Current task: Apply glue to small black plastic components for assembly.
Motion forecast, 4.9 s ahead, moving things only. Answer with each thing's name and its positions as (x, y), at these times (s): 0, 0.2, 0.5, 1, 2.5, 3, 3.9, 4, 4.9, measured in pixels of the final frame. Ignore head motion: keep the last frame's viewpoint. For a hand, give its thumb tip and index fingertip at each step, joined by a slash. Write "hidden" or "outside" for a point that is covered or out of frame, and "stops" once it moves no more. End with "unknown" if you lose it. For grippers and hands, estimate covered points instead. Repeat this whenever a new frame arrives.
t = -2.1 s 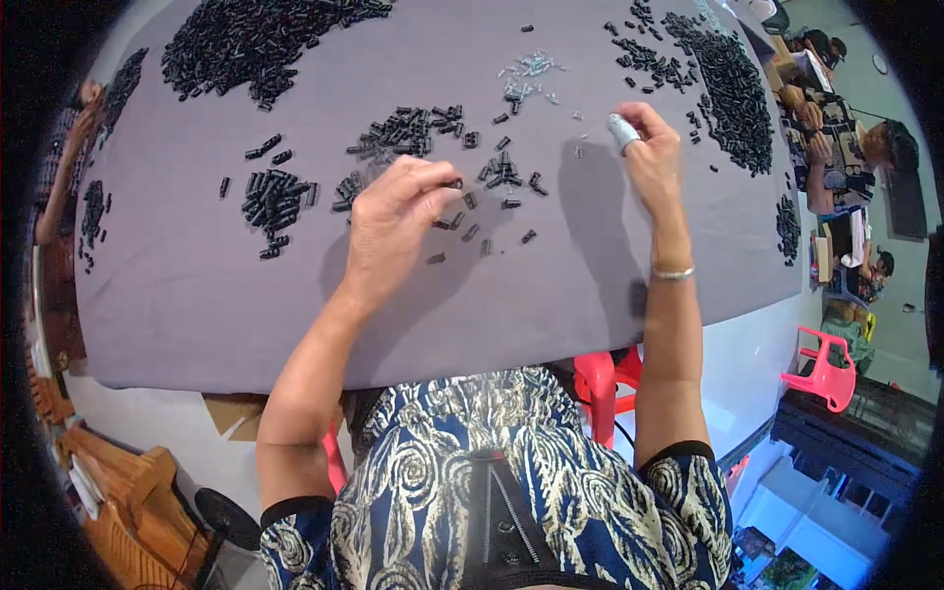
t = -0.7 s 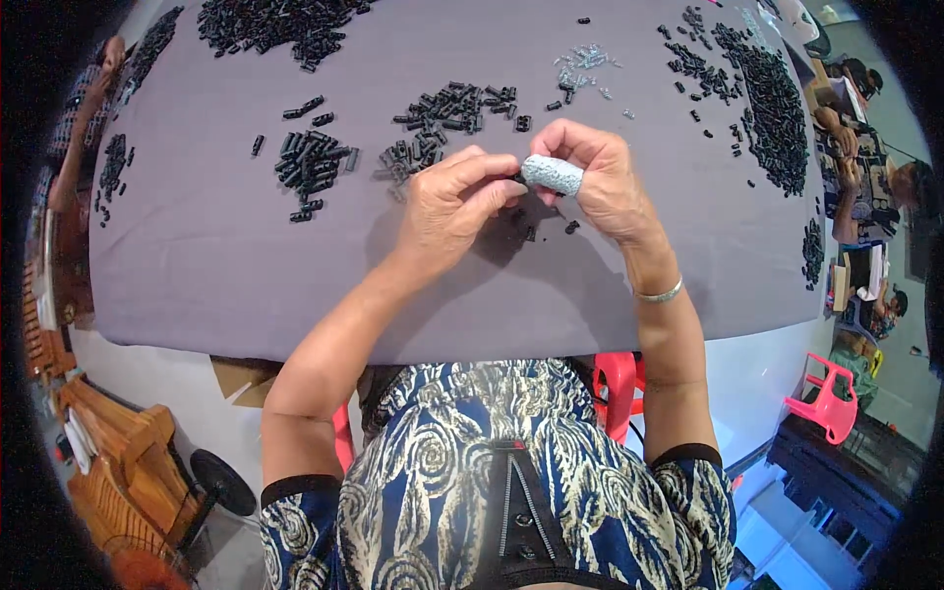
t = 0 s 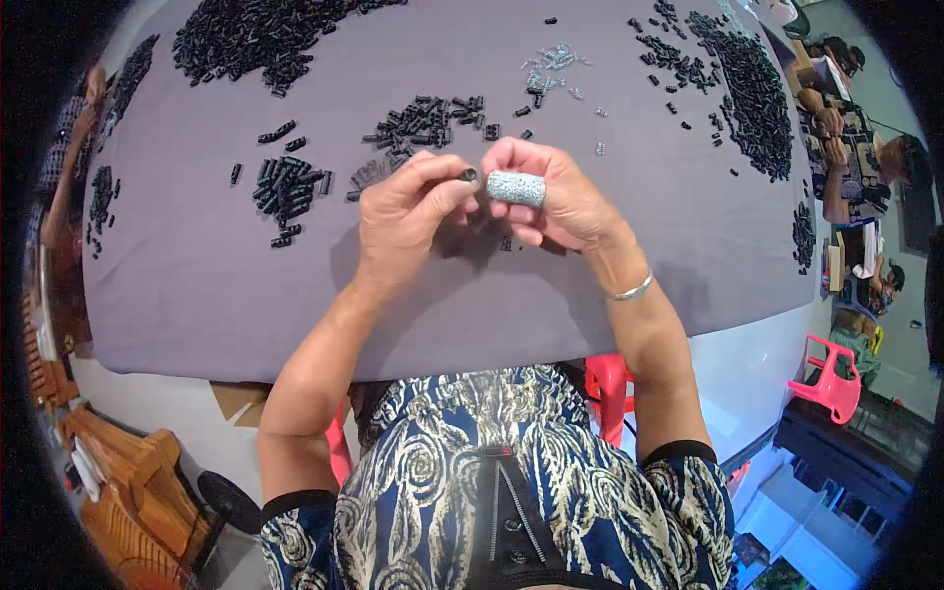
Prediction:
black plastic tube housing: (468, 176) (458, 164) (455, 159) (459, 162) (461, 164) (429, 143) (482, 176) stops
small black plastic cap: (559, 183) (559, 183) (559, 183) (559, 183) (559, 183) (557, 183) (531, 186) (519, 184) (488, 172)
left hand: (466, 189)/(470, 171) (458, 180)/(461, 164) (451, 171)/(455, 150) (456, 173)/(460, 153) (457, 175)/(461, 156) (426, 151)/(427, 132) (471, 189)/(481, 171) stops
right hand: (499, 170)/(494, 177) (548, 131)/(540, 131) (610, 113)/(602, 104) (592, 89)/(589, 84) (600, 97)/(596, 85) (564, 166)/(563, 162) (542, 191)/(546, 181) (531, 186)/(534, 174) (494, 182)/(496, 162)

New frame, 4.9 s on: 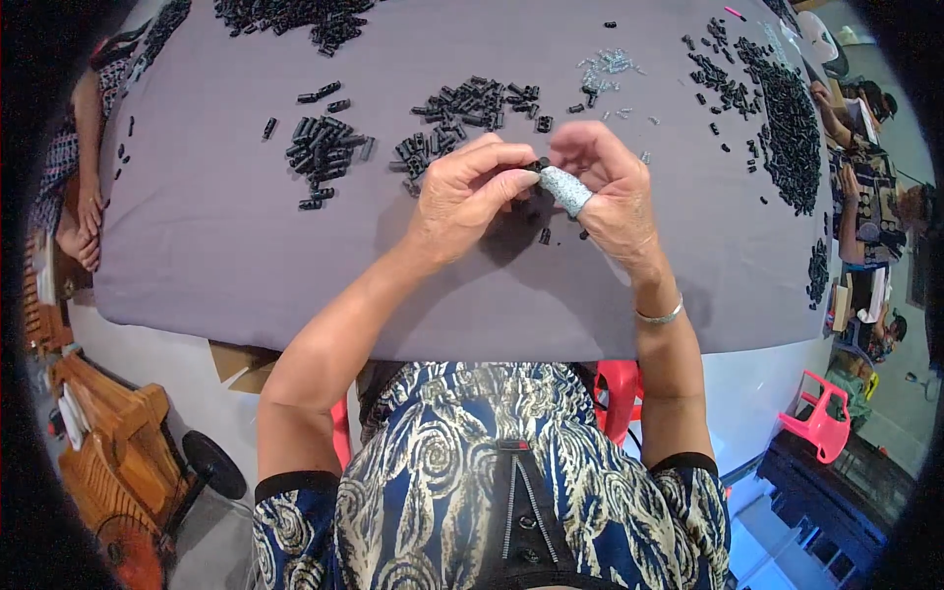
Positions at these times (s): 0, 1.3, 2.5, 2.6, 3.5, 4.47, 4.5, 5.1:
black plastic tube housing: (533, 167) (532, 182) (550, 191) (551, 195) hidden hidden hidden hidden
left hand: (526, 177)/(534, 159) (527, 192)/(533, 173) (549, 209)/(562, 174) (552, 216)/(561, 181) (426, 166)/(421, 146) (523, 178)/(527, 161) (530, 181)/(533, 164) (386, 90)/(384, 81)
right hand: (543, 173)/(548, 153) (554, 186)/(554, 169) (567, 173)/(535, 193) (565, 185)/(523, 197) (618, 149)/(621, 181) (598, 198)/(592, 187) (597, 199)/(590, 187) (572, 193)/(566, 181)

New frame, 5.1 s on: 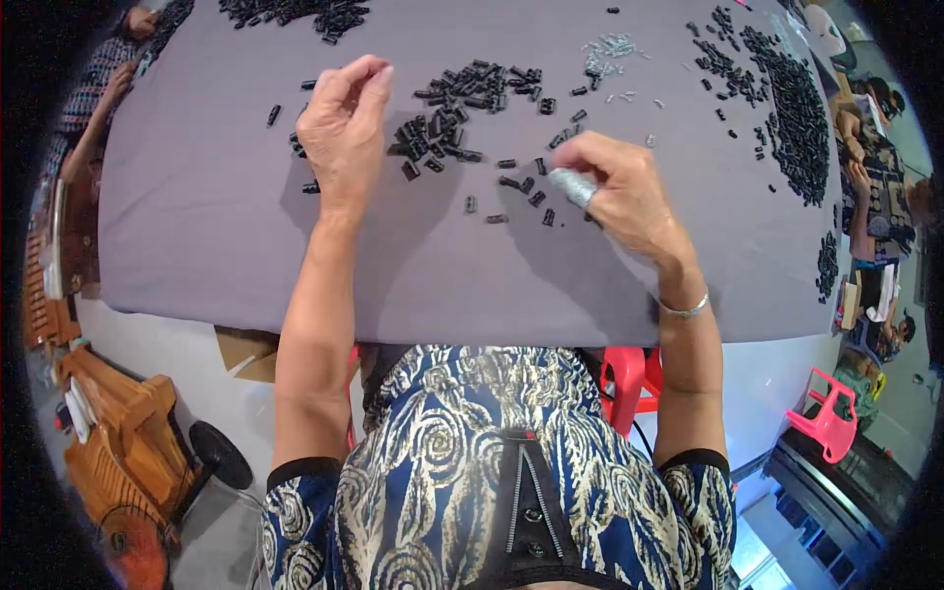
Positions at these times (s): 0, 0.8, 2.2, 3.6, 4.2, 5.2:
small black plastic insert: hidden hidden (507, 149) (528, 154) hidden hidden
left hand: (387, 74)/(385, 66) (411, 82)/(409, 76) (438, 92)/(449, 85) (512, 164)/(521, 143) (500, 150)/(508, 138) (518, 154)/(527, 139)
right hand: (575, 175)/(569, 163) (599, 145)/(595, 131) (530, 157)/(531, 142) (539, 157)/(532, 151) (624, 162)/(625, 153) (551, 145)/(550, 137)

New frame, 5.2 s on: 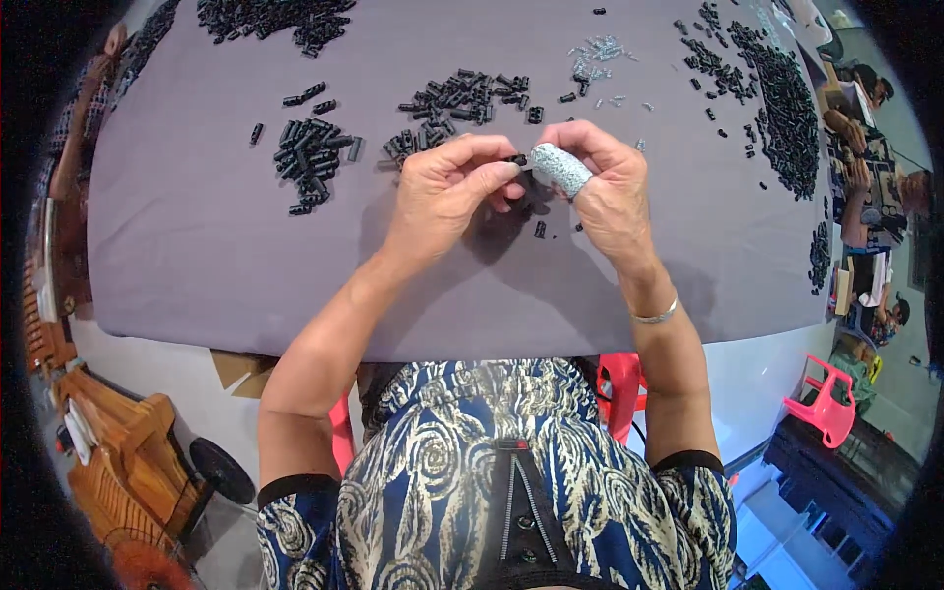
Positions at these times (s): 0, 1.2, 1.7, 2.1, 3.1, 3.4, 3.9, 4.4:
black plastic tube housing: (518, 161) (508, 166) (515, 172) (516, 179) (512, 180) (502, 157) (507, 167) (515, 168)
small black plastic cap: hidden hidden hidden hidden hidden (611, 179) (604, 175) (560, 171)
left hand: (507, 167)/(515, 151) (511, 179)/(511, 155) (514, 187)/(514, 156) (513, 195)/(508, 148) (502, 190)/(513, 169) (495, 167)/(499, 154) (496, 174)/(504, 160) (505, 177)/(511, 158)
right hand: (540, 157)/(539, 148) (560, 152)/(547, 146) (539, 167)/(541, 156) (534, 182)/(538, 166) (520, 176)/(523, 172) (631, 134)/(623, 125) (616, 186)/(620, 171) (567, 182)/(569, 168)

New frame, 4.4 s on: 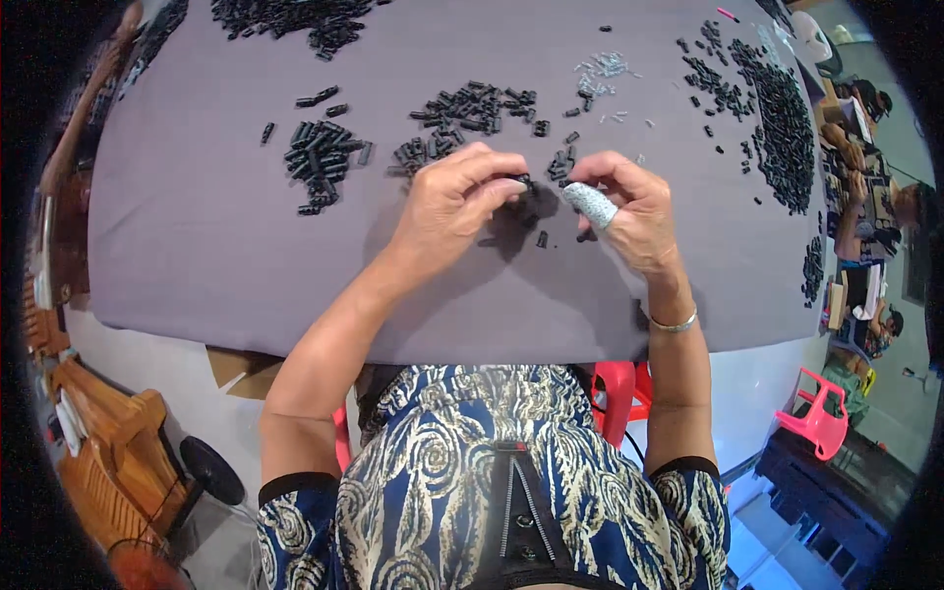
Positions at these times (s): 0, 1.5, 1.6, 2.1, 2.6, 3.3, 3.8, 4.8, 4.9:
black plastic tube housing: (522, 180) (519, 178) (520, 178) (508, 154) (531, 183) (519, 171) (418, 178) (276, 206) (276, 206)
small black plastic cap: (565, 184) (530, 179) (528, 179) (520, 153) hidden hidden hidden hidden hidden
left hand: (512, 188)/(519, 170) (510, 190)/(523, 167) (508, 187)/(522, 165) (497, 166)/(510, 151) (522, 196)/(535, 173) (504, 179)/(519, 159) (310, 142)/(300, 120) (521, 167)/(521, 138) (520, 171)/(522, 140)
right hand: (571, 195)/(573, 181) (541, 185)/(539, 168) (544, 186)/(537, 168) (527, 161)/(524, 146) (539, 168)/(497, 179) (542, 185)/(535, 215) (534, 143)/(536, 136) (534, 160)/(525, 147) (538, 162)/(525, 151)

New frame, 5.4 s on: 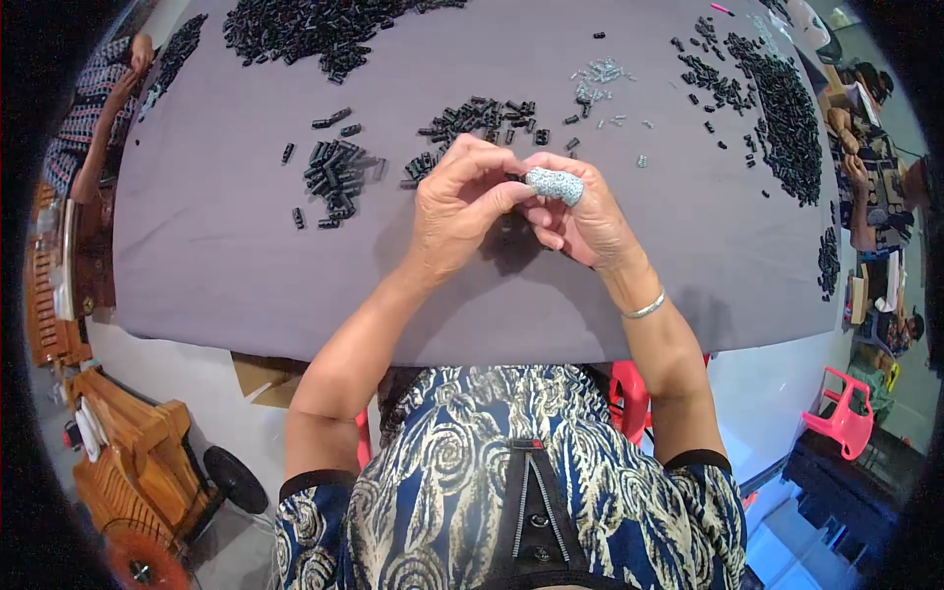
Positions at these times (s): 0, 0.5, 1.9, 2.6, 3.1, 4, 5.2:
black plastic tube housing: (521, 178) (521, 178) (522, 190) (531, 193) (516, 184) (406, 115) (448, 134)
small silver spring: hidden hidden (613, 121) (541, 188) hidden hidden hidden
left hand: (521, 191)/(521, 166) (511, 189)/(515, 169) (519, 203)/(519, 188) (529, 204)/(526, 187) (519, 190)/(522, 178) (406, 122)/(404, 108) (448, 140)/(443, 125)
right hand: (541, 170)/(524, 173) (538, 166)/(531, 171) (623, 126)/(627, 118) (552, 180)/(553, 186) (532, 179)/(533, 187) (590, 137)/(583, 133) (599, 148)/(596, 137)

